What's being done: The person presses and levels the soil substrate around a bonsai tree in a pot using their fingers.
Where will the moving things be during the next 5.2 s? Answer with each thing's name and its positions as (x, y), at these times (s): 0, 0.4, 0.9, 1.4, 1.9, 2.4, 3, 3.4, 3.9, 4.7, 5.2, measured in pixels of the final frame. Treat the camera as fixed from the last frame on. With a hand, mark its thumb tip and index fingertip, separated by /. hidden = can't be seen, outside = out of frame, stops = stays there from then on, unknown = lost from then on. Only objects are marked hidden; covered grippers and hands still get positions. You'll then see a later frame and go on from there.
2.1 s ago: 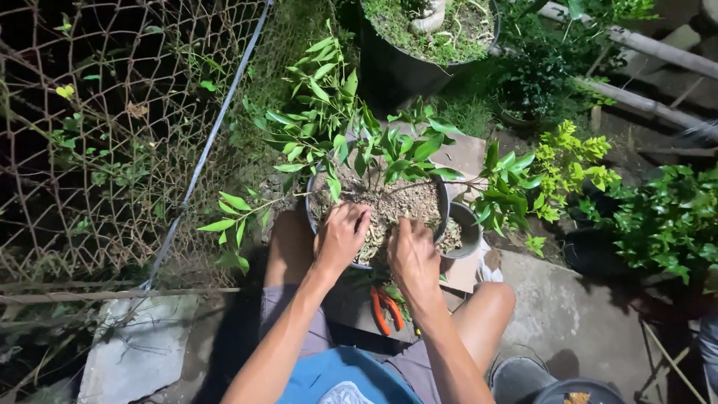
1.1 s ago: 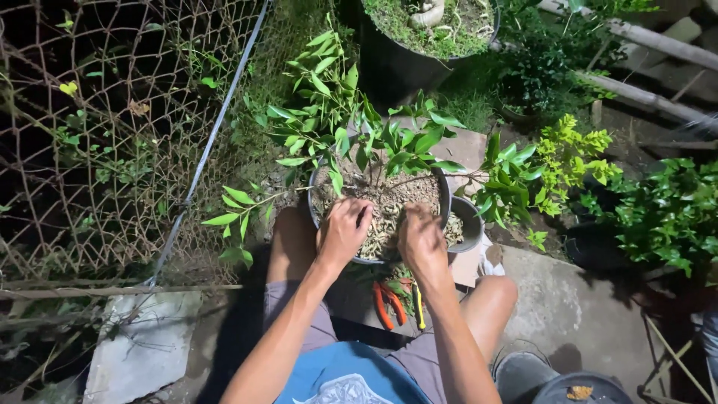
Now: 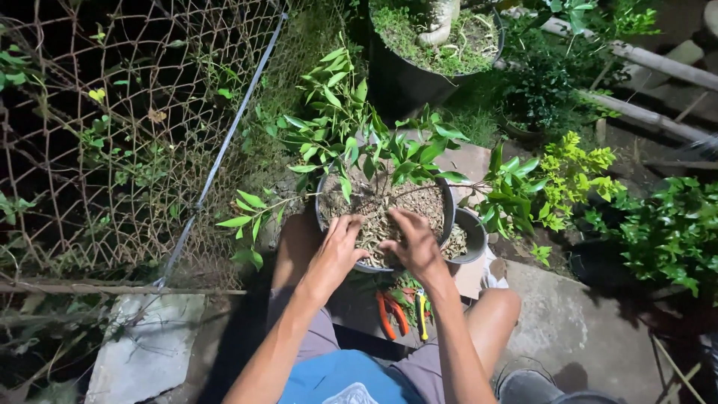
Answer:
left hand: (368, 255)/(363, 221) (369, 238)/(378, 213) (382, 226)/(379, 213) (383, 222)/(376, 218) (371, 222)/(376, 218) (381, 224)/(387, 208) (378, 223)/(382, 211) (380, 224)/(381, 211) (383, 225)/(381, 207) (378, 225)/(376, 202) (379, 225)/(374, 211)
right hand: (384, 241)/(387, 209) (390, 236)/(388, 214) (392, 232)/(391, 221) (399, 229)/(395, 217) (388, 233)/(386, 222) (397, 224)/(394, 214) (394, 224)/(388, 218) (396, 224)/(389, 218) (446, 228)/(445, 223) (393, 202)/(392, 205) (403, 206)/(397, 204)

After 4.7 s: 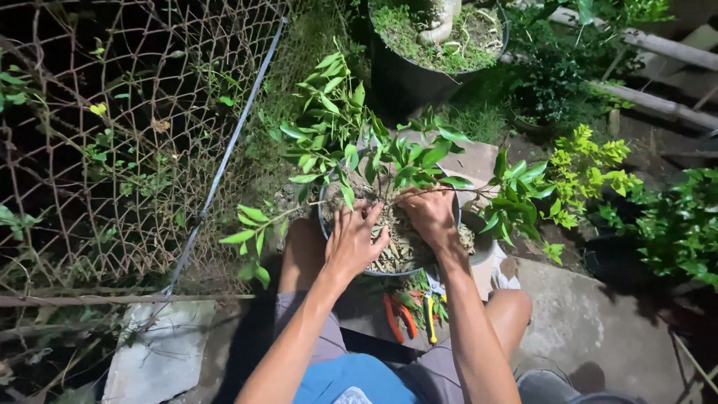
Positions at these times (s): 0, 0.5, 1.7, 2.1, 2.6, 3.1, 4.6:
left hand: (384, 229)/(381, 206) (385, 229)/(380, 214) (388, 229)/(384, 207) (386, 228)/(383, 206) (388, 229)/(383, 209) (386, 231)/(380, 214) (365, 236)/(374, 220)
right hand: (399, 204)/(398, 208) (409, 208)/(403, 206) (395, 203)/(391, 202) (407, 217)/(406, 214) (403, 236)/(398, 226) (396, 241)/(393, 226) (394, 230)/(393, 222)

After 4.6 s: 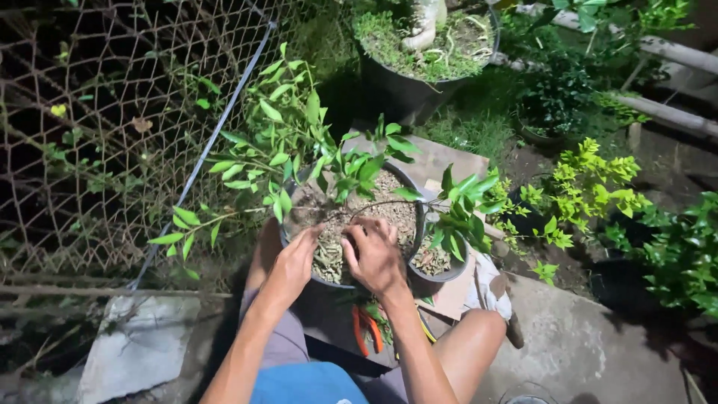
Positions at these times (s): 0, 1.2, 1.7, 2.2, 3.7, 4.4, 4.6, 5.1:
left hand: (314, 245)/(325, 228) (319, 247)/(316, 235) (327, 284)/(327, 234) (329, 255)/(337, 233) (333, 244)/(334, 229) (329, 243)/(328, 229) (328, 242)/(327, 229) (319, 232)/(320, 227)
right hand: (342, 241)/(344, 232) (350, 256)/(347, 223) (350, 252)/(347, 229) (349, 262)/(350, 230) (356, 248)/(351, 233) (344, 249)/(346, 235) (349, 247)/(349, 241) (335, 242)/(341, 229)

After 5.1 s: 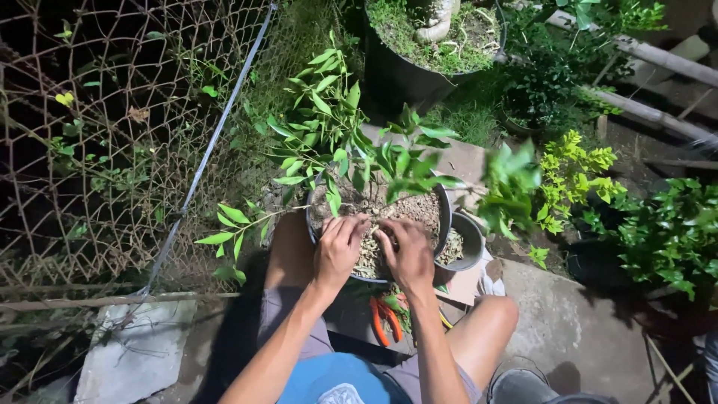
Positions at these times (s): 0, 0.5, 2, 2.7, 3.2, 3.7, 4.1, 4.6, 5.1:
gritty soil substrate: (374, 235) (376, 233) (380, 233) (382, 233) (384, 233) (389, 233) (384, 233) (379, 233) (368, 239)
left hand: (367, 223)/(367, 218) (377, 227)/(373, 221) (373, 231)/(375, 219) (372, 226)/(373, 224) (373, 226)/(373, 225) (371, 225)/(372, 224) (362, 221)/(371, 210) (362, 221)/(371, 217) (355, 248)/(357, 230)
right hand: (376, 233)/(380, 220) (373, 235)/(381, 216) (389, 232)/(388, 228) (393, 234)/(391, 222) (400, 229)/(396, 218) (458, 240)/(461, 230) (405, 253)/(408, 230) (383, 248)/(390, 216) (377, 254)/(378, 225)

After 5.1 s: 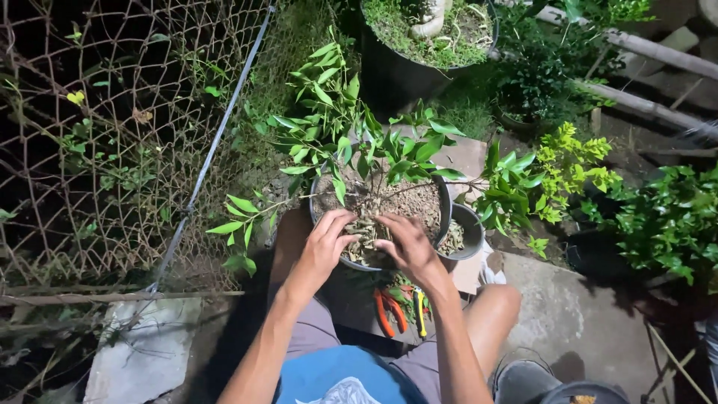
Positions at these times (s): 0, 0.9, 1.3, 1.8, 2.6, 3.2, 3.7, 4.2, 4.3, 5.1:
left hand: (355, 233)/(357, 216) (365, 231)/(369, 205) (373, 243)/(368, 211) (366, 239)/(368, 212) (365, 224)/(372, 203) (373, 223)/(372, 209) (376, 213)/(372, 201) (372, 204)/(367, 202) (372, 205)/(366, 202) (373, 209)/(375, 203)
right hand: (377, 242)/(377, 214) (388, 236)/(386, 209) (399, 228)/(382, 204) (378, 248)/(377, 210) (400, 232)/(388, 206) (380, 228)/(376, 212) (380, 233)/(380, 221) (379, 233)/(379, 222) (379, 232)/(380, 223) (385, 228)/(386, 223)

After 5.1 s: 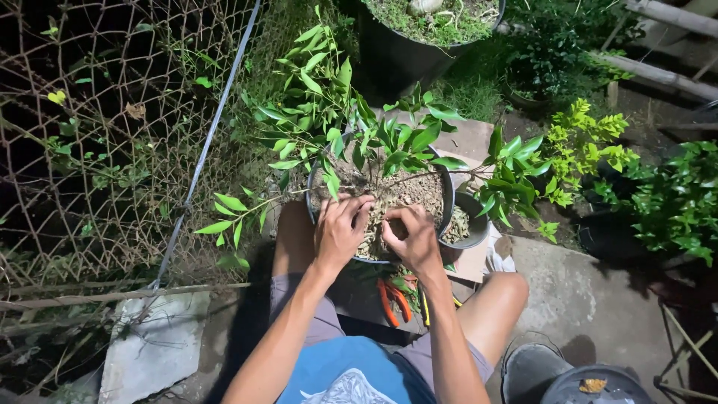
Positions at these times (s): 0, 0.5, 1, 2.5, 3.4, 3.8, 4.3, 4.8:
left hand: (370, 205)/(373, 199) (369, 204)/(372, 201) (362, 196)/(357, 190) (366, 207)/(366, 200) (372, 210)/(370, 196) (362, 205)/(360, 202) (351, 204)/(349, 191) (354, 235)/(348, 215)
right hand: (385, 224)/(386, 219) (386, 224)/(388, 218) (400, 214)/(402, 212) (402, 209)/(389, 199) (399, 210)/(373, 196) (391, 213)/(374, 199) (387, 213)/(376, 206) (381, 213)/(380, 206)

